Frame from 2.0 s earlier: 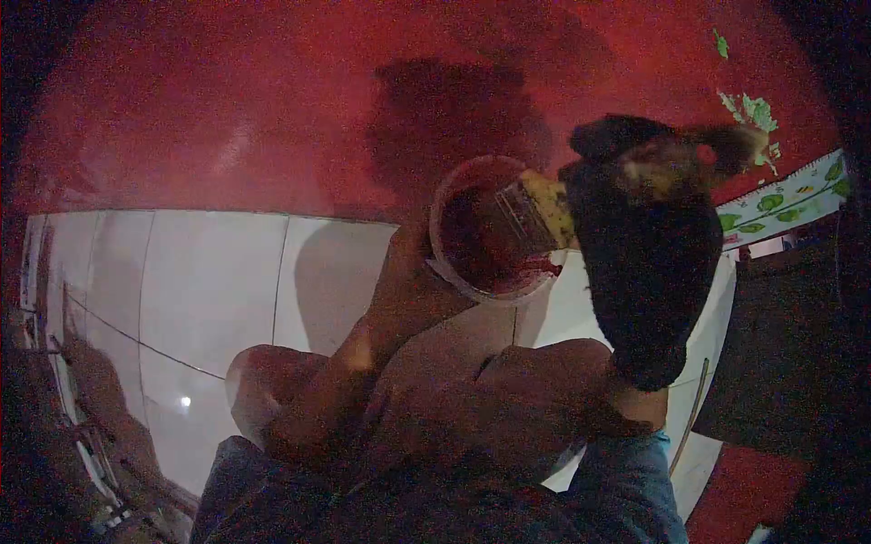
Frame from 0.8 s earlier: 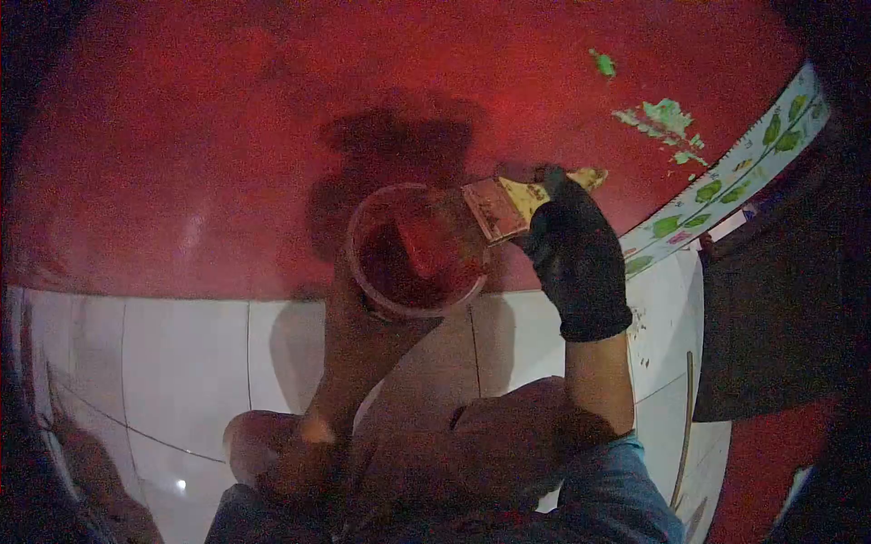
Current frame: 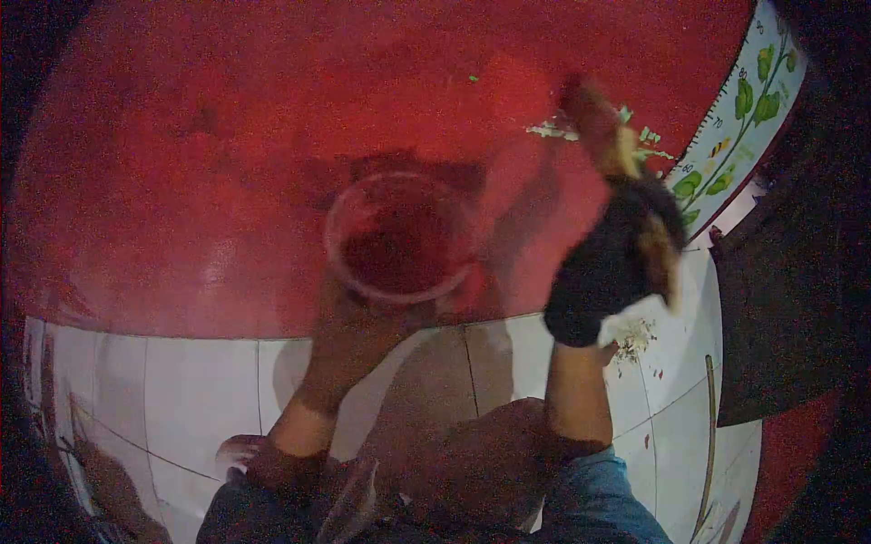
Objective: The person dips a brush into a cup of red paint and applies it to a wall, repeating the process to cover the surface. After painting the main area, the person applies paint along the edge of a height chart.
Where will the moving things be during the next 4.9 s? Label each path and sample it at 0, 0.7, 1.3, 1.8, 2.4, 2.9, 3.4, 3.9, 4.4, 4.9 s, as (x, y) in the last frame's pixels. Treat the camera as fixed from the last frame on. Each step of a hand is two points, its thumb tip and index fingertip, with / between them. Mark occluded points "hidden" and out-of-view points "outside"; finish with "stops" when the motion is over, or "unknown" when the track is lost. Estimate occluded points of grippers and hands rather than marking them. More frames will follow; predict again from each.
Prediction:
paintbrush with yellow handle: (621, 156) (371, 201) (589, 74) (645, 97) (495, 221) (529, 205) (602, 180) (607, 186) (537, 210) (492, 194)
clear plastic cup of red paint: (400, 245) (282, 377) (281, 406) (294, 417) (283, 414) (285, 424) (289, 418) (294, 432) (292, 441) (287, 441)
left hand: (443, 306)/(371, 218) (332, 420)/(284, 350) (297, 417)/(295, 369) (277, 419)/(302, 376) (261, 434)/(286, 376) (256, 441)/(297, 381) (275, 398)/(298, 393) (269, 451)/(292, 394) (280, 446)/(287, 394) (293, 450)/(277, 395)
right hand: (605, 188)/(614, 174) (382, 241)/(398, 210) (568, 132)/(576, 105) (623, 136)/(636, 125) (533, 241)/(535, 227) (553, 231)/(554, 220) (606, 217)/(606, 204) (570, 228)/(569, 216) (507, 247)/(511, 238) (460, 254)/(453, 238)

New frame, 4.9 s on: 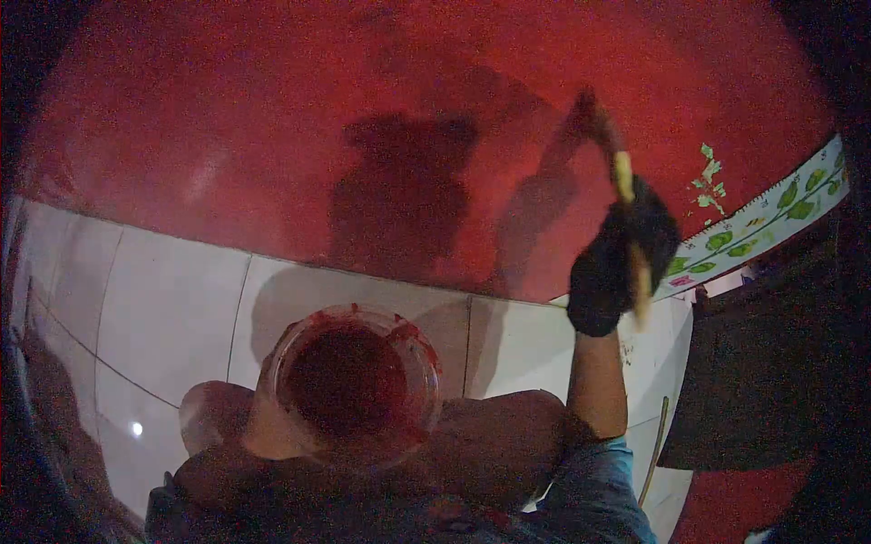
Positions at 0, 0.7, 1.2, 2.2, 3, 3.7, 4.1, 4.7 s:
paintbrush with yellow handle: (623, 180) (377, 240) (367, 251) (410, 284) (464, 208) (465, 216) (705, 228) (693, 201)
clear plastic cup of red paint: (351, 388) (305, 395) (271, 379) (323, 328) (338, 309) (341, 293) (300, 297) (329, 307)
left hand: (361, 401)/(343, 321) (321, 433)/(291, 327) (291, 397)/(252, 315) (352, 388)/(312, 286) (359, 364)/(311, 271) (375, 339)/(337, 266) (351, 332)/(323, 265) (384, 345)/(354, 278)
right hand: (576, 220)/(568, 203) (388, 258)/(385, 249) (390, 272)/(375, 247) (485, 226)/(467, 182) (495, 205)/(481, 160) (469, 261)/(474, 221) (687, 242)/(687, 241) (697, 232)/(697, 226)

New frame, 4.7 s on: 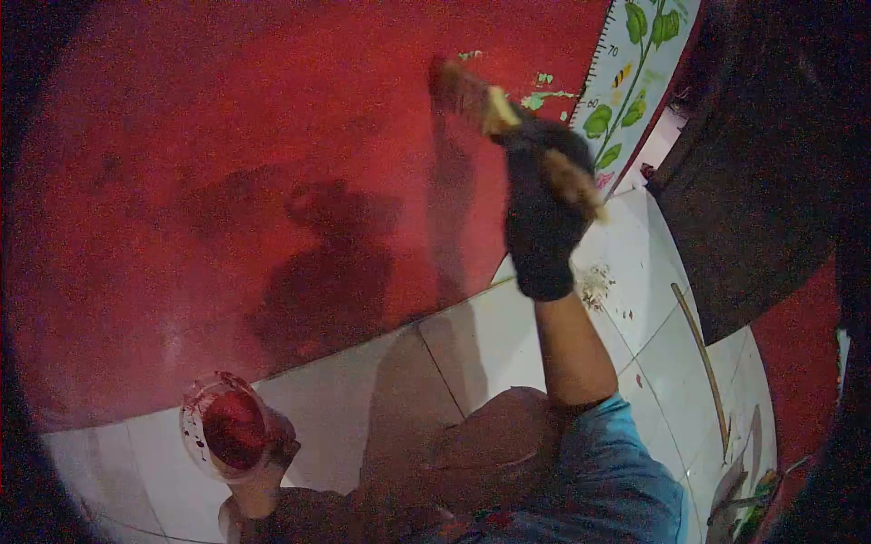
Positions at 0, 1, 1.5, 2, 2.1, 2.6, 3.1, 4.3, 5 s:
paintbrush with yellow handle: (504, 116) (574, 111) (377, 217) (231, 370) (229, 377) (216, 372) (234, 285) (333, 241) (555, 145)
clear plastic cup of red paint: (231, 428) (231, 443) (253, 432) (241, 414) (234, 415) (243, 398) (217, 402) (236, 412) (235, 405)
left hand: (289, 438)/(241, 397) (222, 445)/(234, 406) (285, 422)/(265, 387) (276, 449)/(210, 391) (269, 448)/(203, 394) (271, 432)/(211, 378) (254, 439)/(195, 381) (276, 418)/(222, 392) (278, 410)/(241, 386)
right hand: (533, 145)/(531, 138) (576, 137)/(575, 127) (398, 222)/(395, 207) (233, 322)/(188, 296) (230, 325)/(187, 308) (222, 333)/(181, 320) (251, 277)/(216, 246) (378, 228)/(362, 236) (566, 164)/(562, 155)

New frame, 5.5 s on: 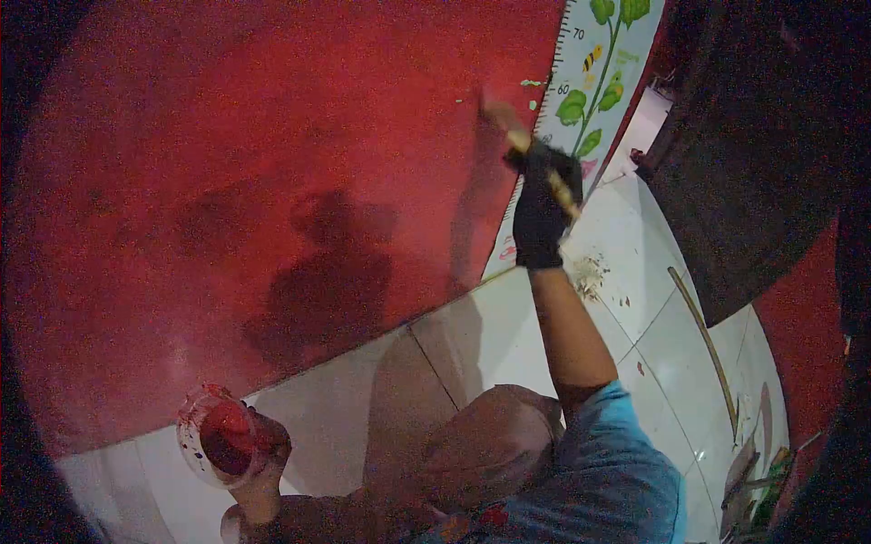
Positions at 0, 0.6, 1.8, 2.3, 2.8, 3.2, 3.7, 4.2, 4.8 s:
paintbrush with yellow handle: (520, 141) (482, 169) (546, 129) (551, 144) (535, 145) (558, 115) (555, 110) (551, 110) (544, 138)
left hand: (273, 444)/(225, 415) (266, 440)/(223, 409) (273, 449)/(229, 411) (247, 443)/(223, 412) (269, 450)/(228, 421) (280, 447)/(226, 413) (248, 449)/(232, 417) (262, 446)/(229, 418) (280, 447)/(222, 416)
right hand: (544, 154)/(531, 151) (511, 170)/(500, 169) (568, 133)/(566, 141) (559, 142)/(553, 146) (546, 149)/(542, 145) (566, 117)/(559, 112) (564, 109)/(553, 108) (562, 110)/(550, 110) (544, 162)/(532, 156)

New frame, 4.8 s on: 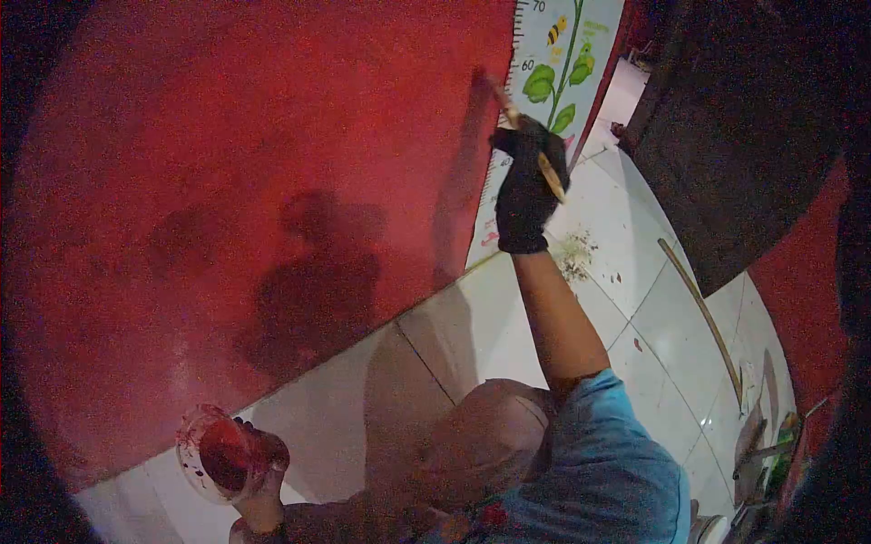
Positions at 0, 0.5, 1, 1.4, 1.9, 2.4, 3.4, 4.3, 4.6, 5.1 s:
paintbrush with yellow handle: (513, 118) (506, 104) (500, 92) (409, 278) (176, 303) (142, 403) (178, 434) (228, 382) (259, 323) (318, 287)
clear plastic cup of red paint: (225, 453) (223, 456) (222, 458) (219, 457) (230, 444) (209, 455) (232, 446) (234, 452) (229, 457) (210, 471)
left hand: (277, 459)/(218, 434) (246, 458)/(219, 432) (250, 458)/(222, 427) (264, 452)/(231, 420) (280, 455)/(226, 426) (237, 482)/(190, 429) (254, 472)/(213, 426) (280, 465)/(231, 432) (263, 471)/(232, 432) (213, 484)/(208, 439)
right hand: (514, 144)/(503, 139) (517, 130)/(503, 132) (510, 120)/(494, 116) (425, 271)/(418, 268) (188, 310)/(181, 278) (113, 379)/(109, 350) (161, 407)/(139, 391) (256, 415)/(227, 381) (272, 352)/(270, 337) (341, 300)/(336, 289)

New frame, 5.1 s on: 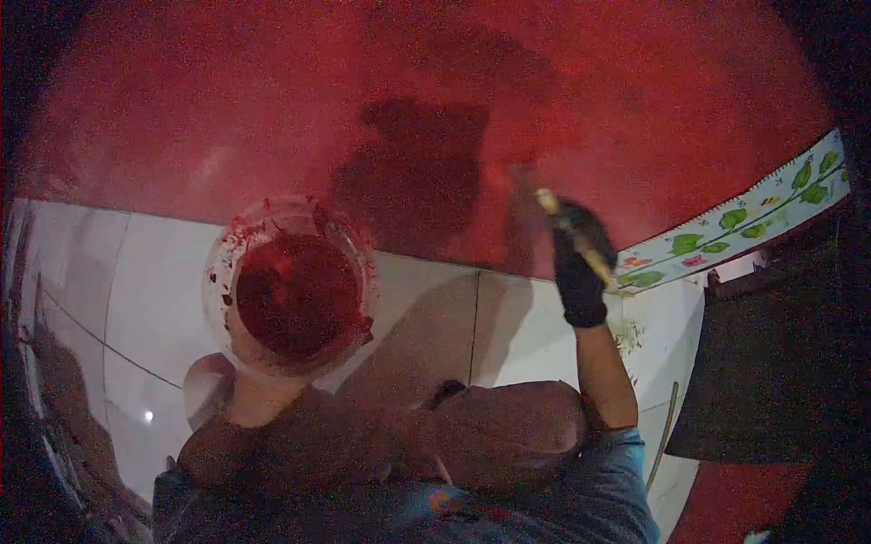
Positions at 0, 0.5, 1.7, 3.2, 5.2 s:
paintbrush with yellow handle: (550, 204) (486, 249) (484, 248) (582, 233) (516, 246)
clear plastic cup of red paint: (293, 290) (281, 315) hidden (189, 348) (305, 335)
left hand: (298, 313)/(317, 248) (226, 292)/(293, 244) unknown
right hand: (563, 232)/(563, 220) (493, 271)/(495, 257) (472, 270)/(479, 264) (579, 253)/(578, 241) (530, 273)/(525, 259)

